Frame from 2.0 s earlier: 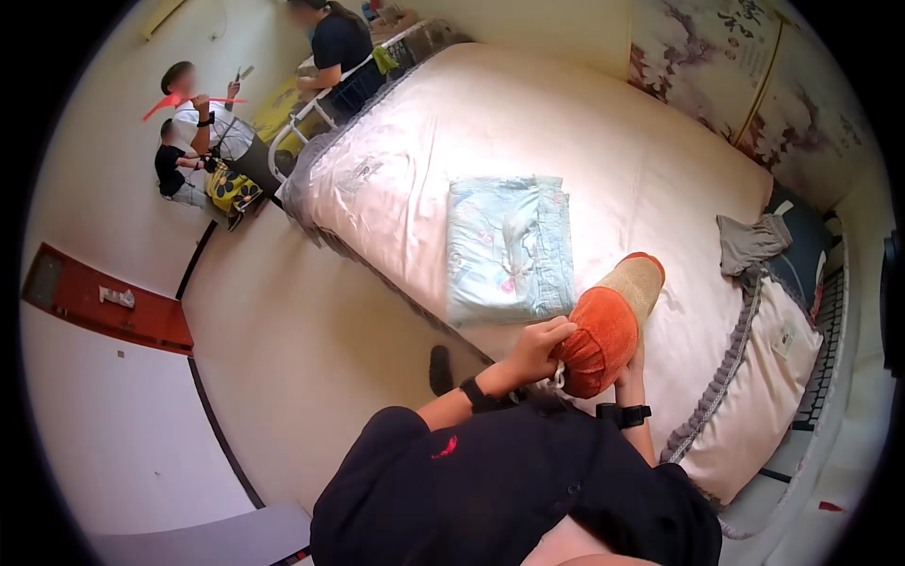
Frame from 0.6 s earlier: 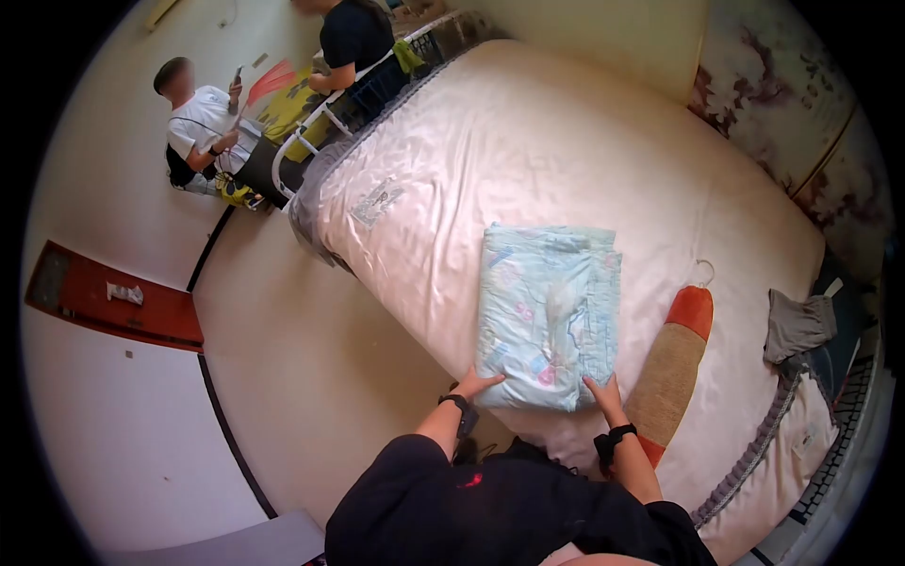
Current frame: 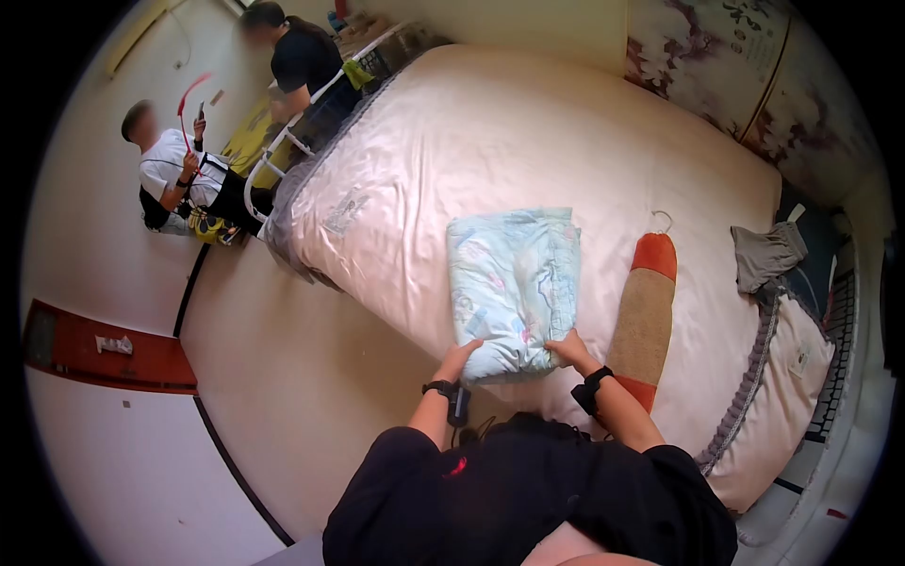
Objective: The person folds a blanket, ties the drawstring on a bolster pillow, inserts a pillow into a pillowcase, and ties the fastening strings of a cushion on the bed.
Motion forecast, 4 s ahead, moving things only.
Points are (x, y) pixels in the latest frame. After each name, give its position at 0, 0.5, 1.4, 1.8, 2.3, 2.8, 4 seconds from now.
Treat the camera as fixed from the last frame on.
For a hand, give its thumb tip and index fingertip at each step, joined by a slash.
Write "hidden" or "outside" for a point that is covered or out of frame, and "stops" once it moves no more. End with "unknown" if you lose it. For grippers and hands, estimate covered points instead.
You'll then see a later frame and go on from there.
folded light blue blanket: (515, 291) (541, 347) (540, 343) (539, 345) (658, 372) (801, 312) (754, 265)
left hand: (479, 341)/(480, 342) (490, 394)/(501, 395) (499, 402)/(503, 400) (498, 396)/(507, 398) (592, 390)/(599, 391) (788, 337)/(791, 303) (642, 405)/(623, 363)
right hand: (547, 343)/(556, 330) (591, 390)/(584, 383) (570, 400)/(584, 396) (579, 385)/(575, 387) (697, 432)/(687, 430) (836, 423)/(839, 412) (722, 484)/(706, 487)

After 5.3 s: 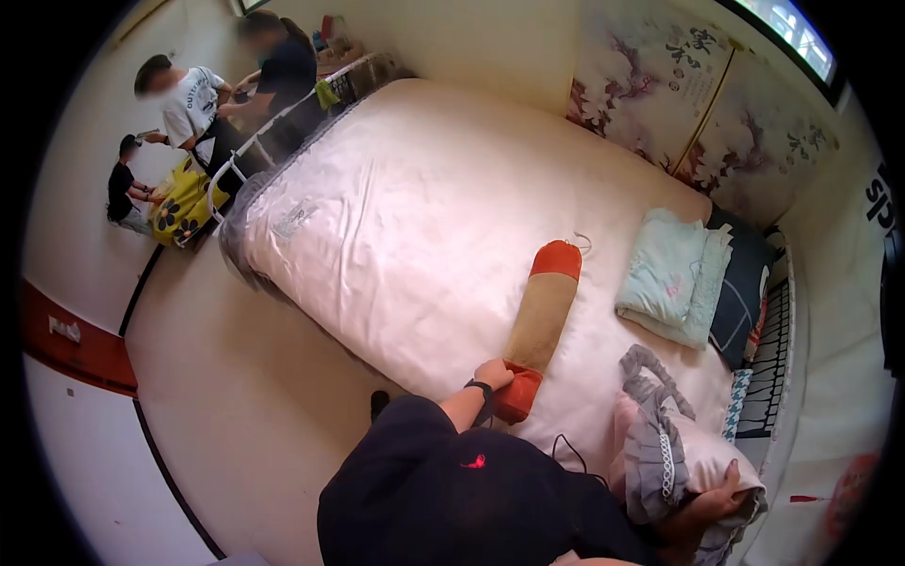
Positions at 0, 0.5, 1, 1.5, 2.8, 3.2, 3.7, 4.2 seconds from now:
orange and tan bolster pillow: (540, 325) (498, 303) (410, 229) (455, 260) stops
pink pillow with gray ruffles: (686, 453) (622, 438) (624, 433) (619, 453) (598, 452) (688, 439) (723, 431) (715, 425)
left hand: (508, 372)/(505, 368) (451, 296)/(456, 294) (349, 281)/(353, 280) (492, 406)/(505, 392) (579, 415)/(573, 415) (648, 432)/(645, 423) (668, 432)/(663, 428) (504, 405)/(500, 402)
right hand: (735, 463)/(737, 459) (616, 418)/(626, 409) (604, 397)/(611, 393) (587, 413)/(585, 408) (604, 500)/(595, 495) (710, 483)/(718, 474) (738, 496)/(752, 488) (685, 504)/(671, 504)

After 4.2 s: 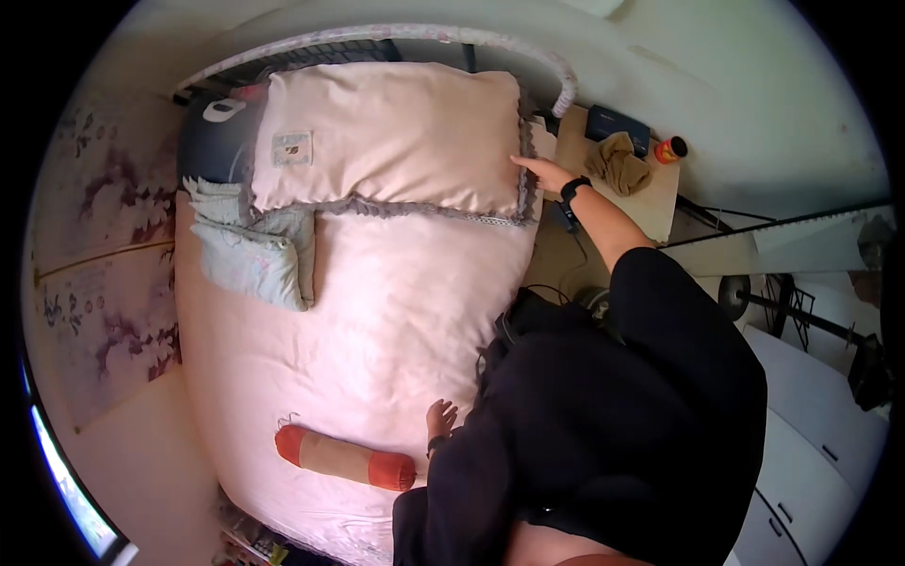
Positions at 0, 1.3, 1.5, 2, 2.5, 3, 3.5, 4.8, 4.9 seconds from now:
pink pillow with gray ruffles: (389, 141) (361, 230) (365, 226) (353, 231) (349, 219) (356, 106) (384, 120) stops
left hand: (439, 402)/(439, 397) (469, 335)/(454, 309) (460, 321)/(435, 297) (417, 328)/(379, 309) (440, 306)/(395, 310) (495, 137)/(441, 116) (500, 160)/(457, 140) (465, 445)/(441, 434) (466, 444)/(450, 441)
right hand: (511, 155)/(515, 162) (443, 356)/(437, 339) (441, 347)/(436, 331) (447, 347)/(434, 324) (381, 252)/(376, 232) (389, 46)/(374, 41) (334, 58)/(318, 68) (345, 480)/(342, 485) (350, 448)/(345, 451)

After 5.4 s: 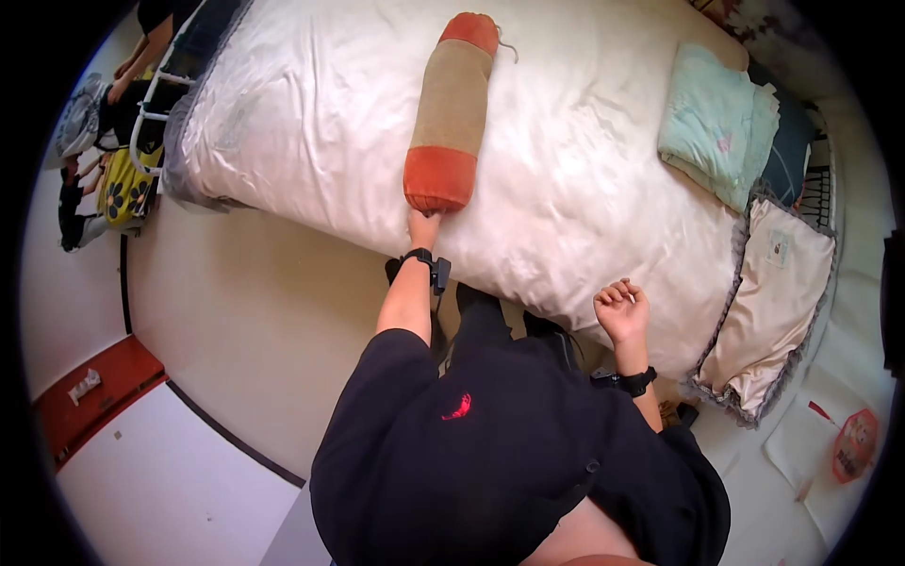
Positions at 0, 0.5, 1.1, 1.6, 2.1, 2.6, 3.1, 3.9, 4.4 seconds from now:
orange and tan bolster pillow: (450, 110) (445, 74) (508, 230) (502, 228) (491, 245) (478, 249) (476, 243) (515, 296) (502, 304)
left hand: (440, 205)/(428, 201) (393, 135)/(391, 114) (484, 147)/(484, 147) (425, 105)/(448, 85) (389, 123)/(452, 54) (419, 182)/(416, 153) (451, 207)/(451, 157) (542, 254)/(562, 201) (528, 270)/(544, 246)
right hand: (626, 280)/(626, 279) (524, 225)/(520, 214) (511, 199)/(509, 175) (477, 160)/(477, 112) (440, 146)/(423, 135) (445, 173)/(423, 155) (491, 140)/(465, 150) (503, 347)/(511, 319) (449, 334)/(482, 314)

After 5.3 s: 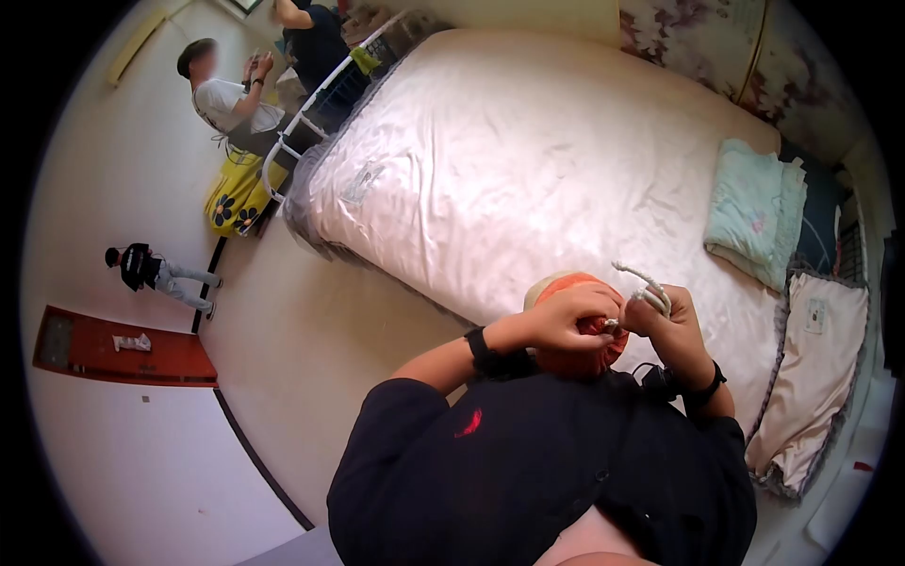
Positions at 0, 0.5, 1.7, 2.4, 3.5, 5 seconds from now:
orange and tan bolster pillow: (573, 323) (554, 313) (530, 275) (596, 257) (612, 287) (600, 325)
left hand: (607, 340)/(616, 332) (543, 287)/(558, 255) (427, 207)/(436, 177) (445, 246)/(451, 234) (603, 291)/(622, 253) (624, 286)/(615, 282)
right hand: (629, 305)/(622, 315) (572, 365)/(576, 296) (605, 294)/(579, 298) (755, 274)/(747, 266) (606, 286)/(618, 299) (626, 292)/(623, 279)

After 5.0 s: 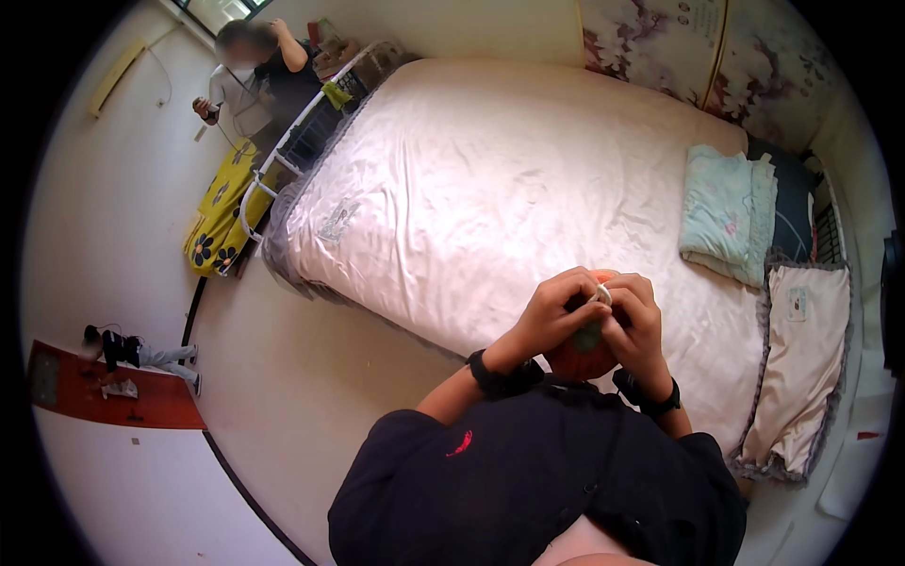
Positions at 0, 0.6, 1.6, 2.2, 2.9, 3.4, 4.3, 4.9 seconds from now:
orange and tan bolster pillow: (583, 347) (594, 333) (599, 319) (599, 313) (607, 319) (611, 268) (634, 285) (581, 280)
left hand: (602, 306)/(593, 303) (598, 339)/(591, 341) (603, 338)/(587, 327) (590, 335)/(568, 341) (590, 269)/(609, 243) (583, 197)/(573, 149) (631, 299)/(658, 228) (592, 235)/(594, 225)
right hand: (605, 312)/(601, 300) (632, 326)/(620, 337) (620, 328)/(624, 324) (641, 305)/(648, 327) (711, 262)/(695, 281) (630, 254)/(633, 224) (654, 286)/(686, 276) (594, 226)/(610, 217)

